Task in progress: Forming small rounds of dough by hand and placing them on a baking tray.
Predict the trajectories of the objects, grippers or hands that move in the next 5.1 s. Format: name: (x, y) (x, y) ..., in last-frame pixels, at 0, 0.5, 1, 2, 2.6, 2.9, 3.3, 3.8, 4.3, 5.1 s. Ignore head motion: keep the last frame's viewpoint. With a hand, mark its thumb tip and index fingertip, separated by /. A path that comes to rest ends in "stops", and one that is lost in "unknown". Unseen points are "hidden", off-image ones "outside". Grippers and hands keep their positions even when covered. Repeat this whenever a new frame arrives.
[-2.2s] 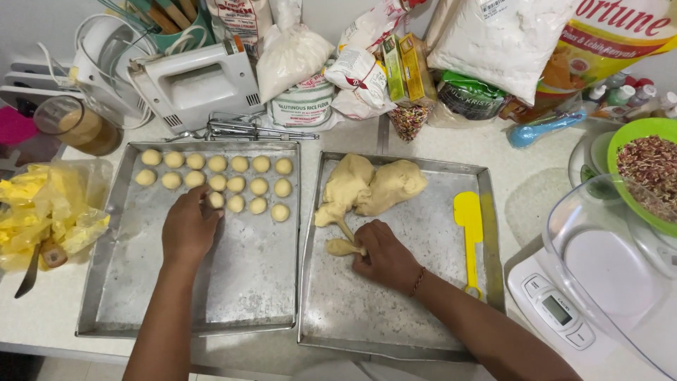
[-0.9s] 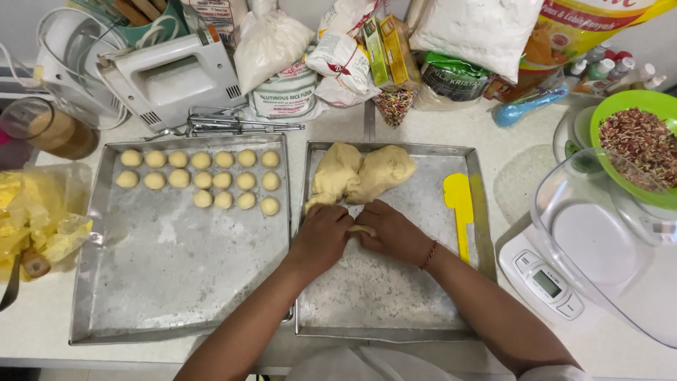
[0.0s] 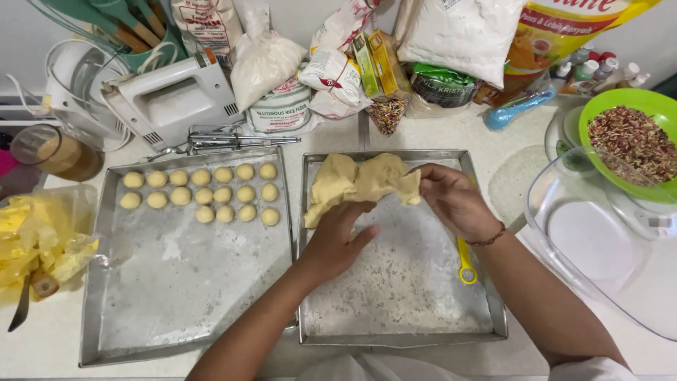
small piece of dough: (407, 187) (374, 173) (364, 188) (345, 168) (367, 182) (352, 174) (353, 176) (344, 176) (362, 172) (371, 179)
left hand: (378, 229)/(374, 206) (363, 166)/(374, 169) (354, 170)/(368, 173) (332, 158)/(350, 162) (356, 167)/(368, 172) (349, 164)/(355, 167) (356, 168)/(359, 167) (326, 158)/(332, 158) (352, 172)/(356, 160) (376, 182)/(382, 172)
right hand: (421, 184)/(407, 178) (373, 169)/(374, 163) (365, 189)/(366, 182) (356, 222)/(365, 214) (376, 186)/(375, 193) (372, 183)/(370, 199) (361, 192)/(364, 211) (407, 165)/(403, 182) (378, 177)/(372, 185) (378, 175)/(368, 170)

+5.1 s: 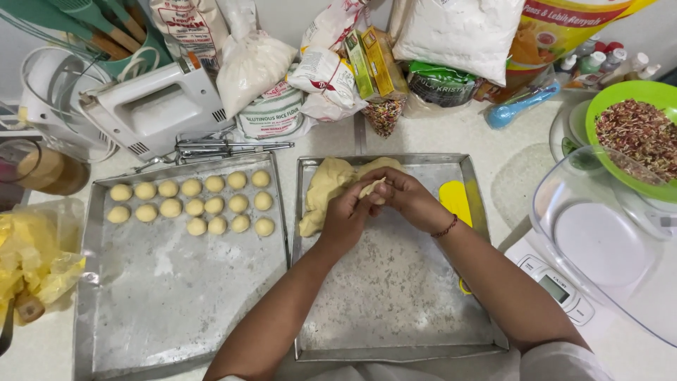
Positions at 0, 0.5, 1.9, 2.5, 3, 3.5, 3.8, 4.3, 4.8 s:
small piece of dough: (370, 189) (367, 192) (370, 185) (367, 191) (362, 201) (368, 189) (371, 201) (370, 205) (369, 192)
left hand: (375, 194)/(381, 182) (371, 188)/(378, 178) (364, 183)/(371, 168) (359, 178)/(366, 178) (378, 191)/(363, 162) (361, 176)/(373, 176) (365, 182)/(377, 188) (355, 171)/(381, 180) (364, 174)/(376, 183)
right hand: (377, 185)/(367, 179) (381, 177)/(372, 203) (374, 187)/(376, 182) (366, 199)/(369, 188) (354, 220)/(357, 185) (366, 200)/(370, 164) (372, 193)/(374, 197) (365, 203)/(370, 197) (371, 191)/(368, 179)

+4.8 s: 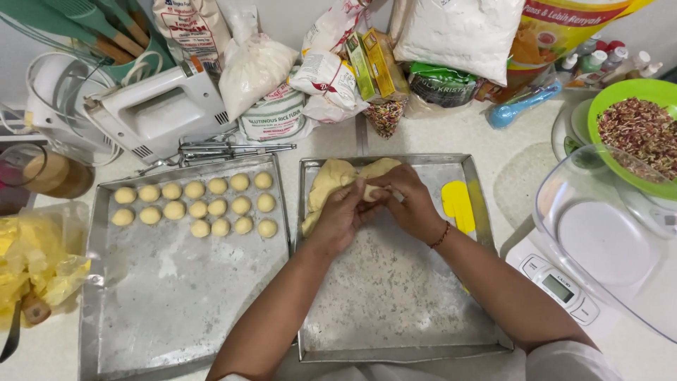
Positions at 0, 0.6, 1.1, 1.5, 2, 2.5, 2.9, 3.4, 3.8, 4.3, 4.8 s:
left hand: (364, 174)/(377, 183) (377, 186)/(371, 171) (364, 177)/(375, 178) (380, 197)/(371, 170) (361, 176)/(373, 181) (378, 194)/(371, 175) (360, 176)/(375, 180) (376, 191)/(366, 168) (367, 177)/(383, 182) (376, 192)/(378, 197) (367, 183)/(378, 193)
right hand: (372, 192)/(368, 180) (366, 215)/(365, 197) (373, 193)/(366, 179) (367, 216)/(359, 187) (371, 198)/(369, 169) (367, 211)/(367, 198) (375, 195)/(376, 167) (365, 210)/(362, 187) (386, 181)/(373, 167) (369, 206)/(370, 189) (405, 162)/(389, 157)

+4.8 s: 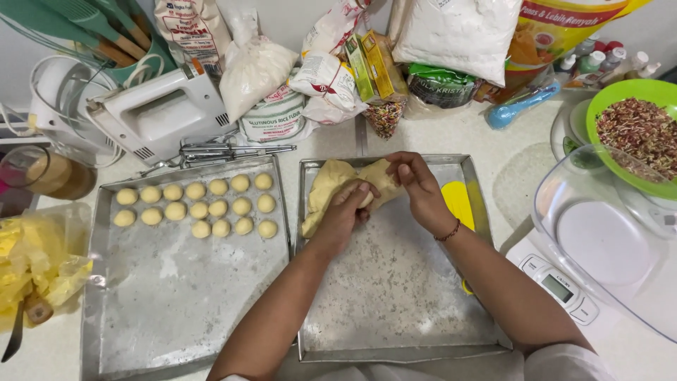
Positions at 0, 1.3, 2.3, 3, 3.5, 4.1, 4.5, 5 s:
small piece of dough: (364, 197) (383, 194) (377, 194) (376, 188) (375, 191) (373, 191) stops
left hand: (366, 184)/(378, 194) (385, 196)/(381, 184) (387, 199)/(375, 181) (381, 194)/(368, 176) (386, 200)/(375, 177) (389, 203)/(376, 178) (386, 201)/(373, 181) (383, 194)/(380, 177)
right hand: (404, 163)/(388, 158) (396, 174)/(392, 193) (384, 178)/(390, 202) (386, 177)/(388, 194) (384, 178)/(388, 197) (379, 182)/(385, 193) (382, 180)/(381, 182) (378, 187)/(373, 182)

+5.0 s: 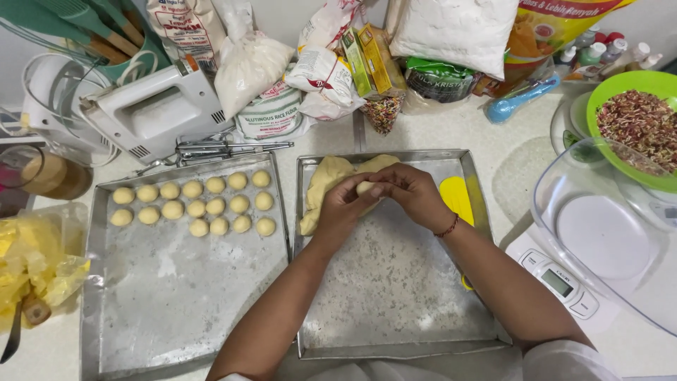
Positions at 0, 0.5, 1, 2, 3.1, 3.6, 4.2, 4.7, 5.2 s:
small piece of dough: (366, 188) (350, 185) (355, 176) (367, 184) (348, 218) hidden hidden hidden hidden
left hand: (381, 189)/(377, 173) (359, 183)/(354, 168) (349, 172)/(354, 161) (372, 188)/(356, 159) (302, 172)/(370, 161) (286, 175)/(352, 154) (291, 173)/(359, 156) (297, 171)/(361, 151) (348, 172)/(391, 166)
right hand: (375, 182)/(371, 177) (390, 173)/(383, 181) (369, 187)/(370, 186) (380, 192)/(367, 168) (344, 230)/(333, 206) (338, 234)/(325, 214) (336, 245)/(324, 211) (330, 254)/(321, 236) (343, 245)/(332, 211)

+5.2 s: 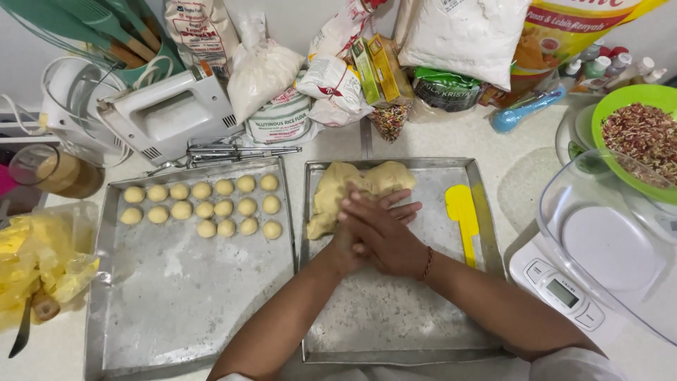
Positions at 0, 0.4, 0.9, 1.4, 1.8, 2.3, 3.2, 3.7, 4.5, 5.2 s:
left hand: (356, 177)/(399, 173) (300, 172)/(367, 163) (330, 175)/(374, 164) (338, 181)/(391, 176) (296, 167)/(367, 154) (293, 175)/(357, 155) (332, 173)/(382, 178) (300, 174)/(363, 160) (318, 177)/(375, 173) (330, 177)/(380, 172)
right hand: (349, 250)/(339, 215) (350, 227)/(347, 188) (344, 251)/(327, 229) (347, 250)/(334, 230) (357, 219)/(351, 186) (360, 232)/(342, 221) (357, 229)/(350, 184) (356, 221)/(345, 192) (366, 220)/(354, 181) (350, 235)/(338, 207)

